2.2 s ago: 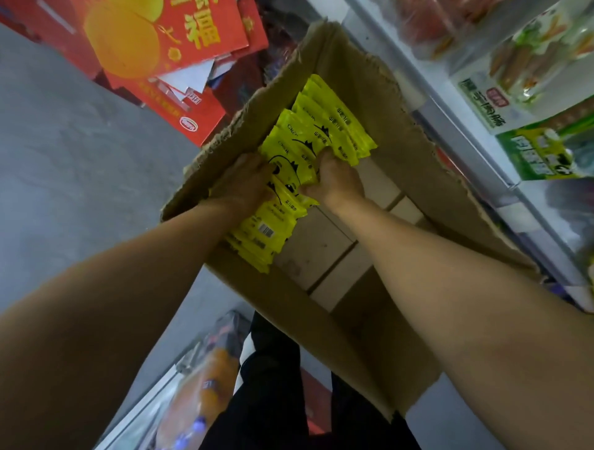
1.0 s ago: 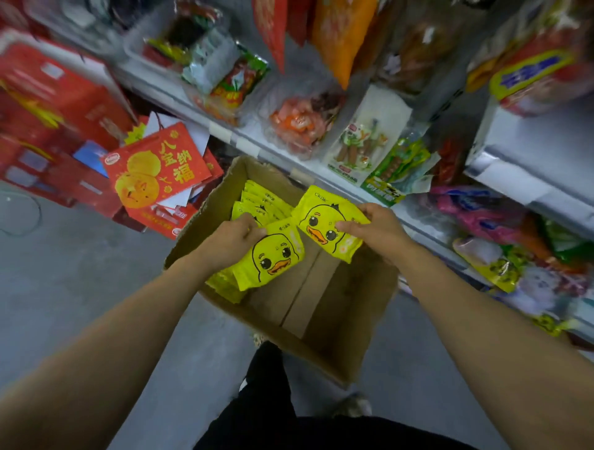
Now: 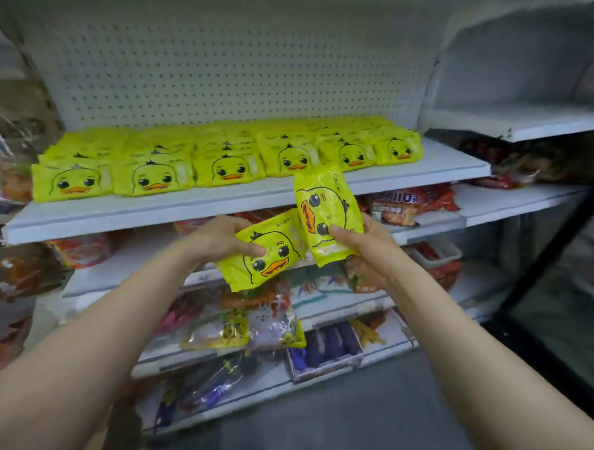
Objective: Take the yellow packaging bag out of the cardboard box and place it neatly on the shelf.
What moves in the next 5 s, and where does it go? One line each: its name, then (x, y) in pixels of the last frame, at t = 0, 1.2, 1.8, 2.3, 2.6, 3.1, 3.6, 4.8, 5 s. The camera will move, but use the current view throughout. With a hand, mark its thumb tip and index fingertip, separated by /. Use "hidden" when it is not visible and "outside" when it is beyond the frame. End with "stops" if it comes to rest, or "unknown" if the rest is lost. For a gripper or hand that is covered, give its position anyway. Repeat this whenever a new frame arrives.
yellow duck wipes pack: (264, 251) (425, 151) (424, 135) (399, 129) (398, 125) (397, 125) (402, 122) (397, 111) (397, 111)
yellow duck wipes pack: (329, 213) (476, 91) (468, 78) (458, 77) (457, 77) (454, 81) (446, 83) (397, 127) (395, 127)
left hand: (266, 255)/(259, 245) (431, 149)/(420, 141) (426, 133)/(419, 124) (398, 127)/(393, 116) (393, 124)/(394, 115) (391, 120)/(393, 112) (403, 115)/(394, 107) (404, 121)/(383, 122) (405, 121)/(383, 121)
right hand: (328, 234)/(332, 219) (474, 107)/(476, 98) (466, 89)/(467, 81) (460, 88)/(458, 81) (458, 88)/(459, 80) (456, 92)/(455, 85) (448, 93)/(448, 86) (401, 131)/(400, 115) (401, 131)/(400, 114)

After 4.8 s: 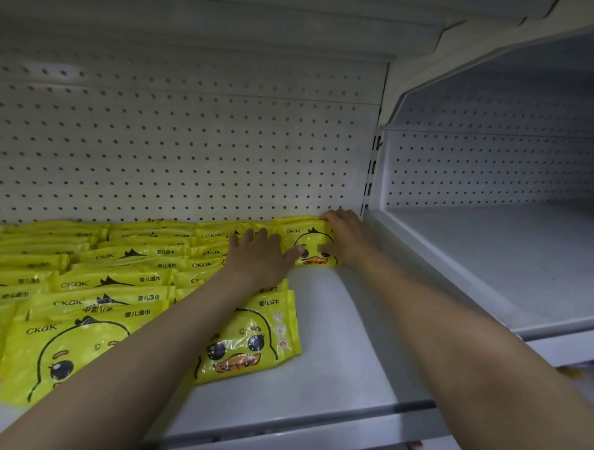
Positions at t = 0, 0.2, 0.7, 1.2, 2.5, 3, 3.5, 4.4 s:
left hand: (299, 247)/(276, 236) (300, 246)/(276, 235) (285, 247)/(258, 231) (29, 412)/outside unknown
right hand: (321, 250)/(323, 221) (320, 249)/(323, 220) (298, 225)/(307, 195) (126, 358)/(134, 269) unknown

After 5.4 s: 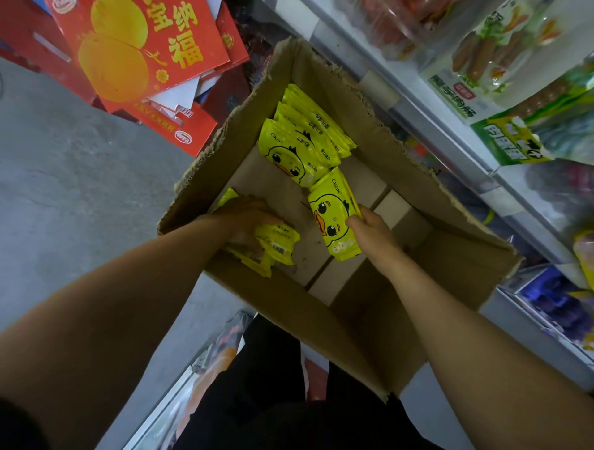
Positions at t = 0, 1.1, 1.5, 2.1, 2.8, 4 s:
yellow duck wipes pack bunch: (336, 214) (379, 240) (568, 387) outside hidden hidden
yellow duck wipes pack bunch: (263, 230) (280, 242) (440, 392) outside hidden hidden
left hand: (262, 258)/(282, 219) (282, 213)/(280, 210) (482, 415)/(441, 341) outside unknown
right hand: (349, 220)/(337, 212) (390, 247)/(380, 245) (561, 380)/(550, 362) outside unknown

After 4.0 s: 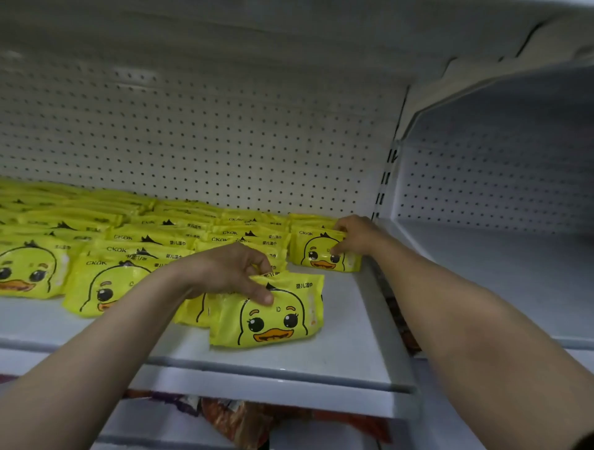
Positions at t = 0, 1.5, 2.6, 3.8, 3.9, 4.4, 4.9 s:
yellow duck wipes pack bunch: (325, 249) (320, 231) (320, 231) hidden hidden hidden hidden
yellow duck wipes pack bunch: (269, 311) (335, 261) (326, 253) stops
left hand: (274, 303)/(272, 281) (290, 274)/(282, 243) (280, 310)/(280, 261) outside outside unknown
right hand: (329, 255)/(333, 234) (342, 258)/(342, 242) (328, 261)/(334, 228) outside outside unknown

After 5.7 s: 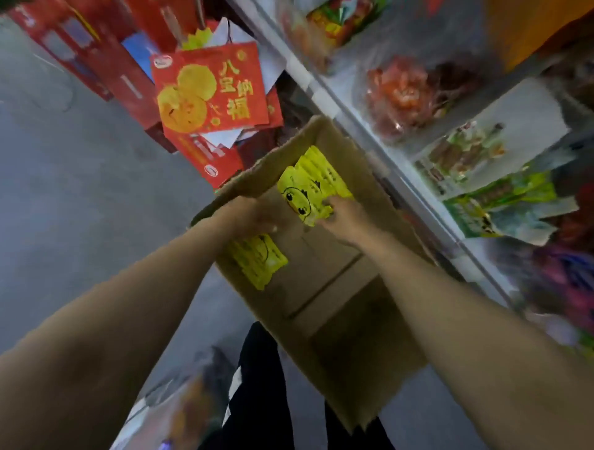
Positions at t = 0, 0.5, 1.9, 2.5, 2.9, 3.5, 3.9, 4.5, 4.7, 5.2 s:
yellow duck wipes pack: (300, 197) (296, 202) (509, 347) outside hidden hidden hidden outside hidden hidden
yellow duck wipes pack: (263, 254) (260, 252) (472, 423) hidden hidden hidden hidden hidden hidden hidden
left hand: (275, 230)/(269, 214) (265, 247)/(263, 233) (454, 344)/(427, 340) unknown
right hand: (316, 224)/(326, 203) (296, 218)/(321, 199) (519, 401)/(517, 374) outside unknown

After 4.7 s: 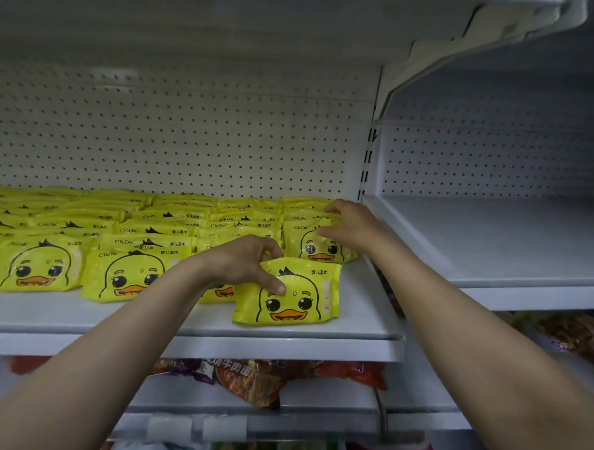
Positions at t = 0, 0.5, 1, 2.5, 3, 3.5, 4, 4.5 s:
yellow duck wipes pack: (318, 240) (317, 226) (317, 226) hidden hidden hidden hidden hidden
yellow duck wipes pack: (288, 292) (316, 268) (326, 255) (313, 243) hidden hidden hidden hidden
left hand: (285, 294)/(282, 269) (299, 247)/(289, 236) (280, 278)/(270, 244) (98, 267)/(86, 220) outside unknown
right hand: (316, 233)/(323, 211) (322, 274)/(327, 252) (332, 259)/(337, 230) (147, 236)/(155, 200) outside unknown

